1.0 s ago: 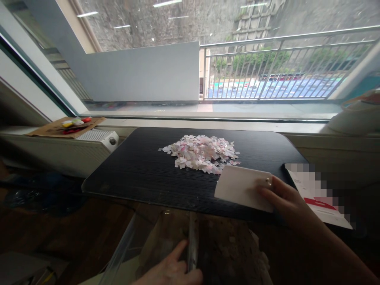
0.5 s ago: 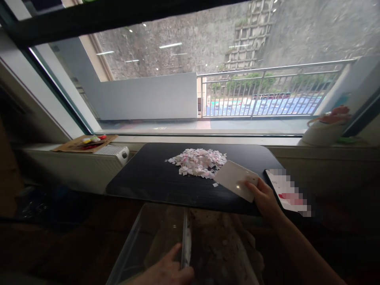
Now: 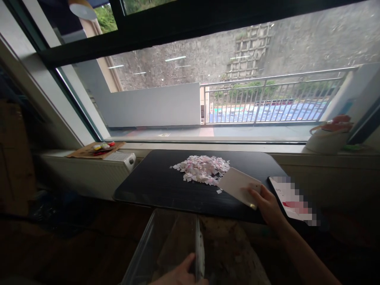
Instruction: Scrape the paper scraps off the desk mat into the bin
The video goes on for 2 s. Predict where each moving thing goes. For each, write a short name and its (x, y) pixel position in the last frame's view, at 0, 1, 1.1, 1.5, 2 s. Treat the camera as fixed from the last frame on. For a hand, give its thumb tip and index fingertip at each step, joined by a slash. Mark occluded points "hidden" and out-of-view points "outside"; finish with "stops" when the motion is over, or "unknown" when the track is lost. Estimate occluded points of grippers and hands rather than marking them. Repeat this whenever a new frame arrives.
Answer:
white plastic scraper: (240, 188) (239, 191) (240, 191) (245, 196) (239, 184)
right hand: (248, 187)/(246, 185) (247, 190)/(246, 188) (247, 190)/(246, 188) (253, 195)/(252, 193) (244, 185)/(246, 187)

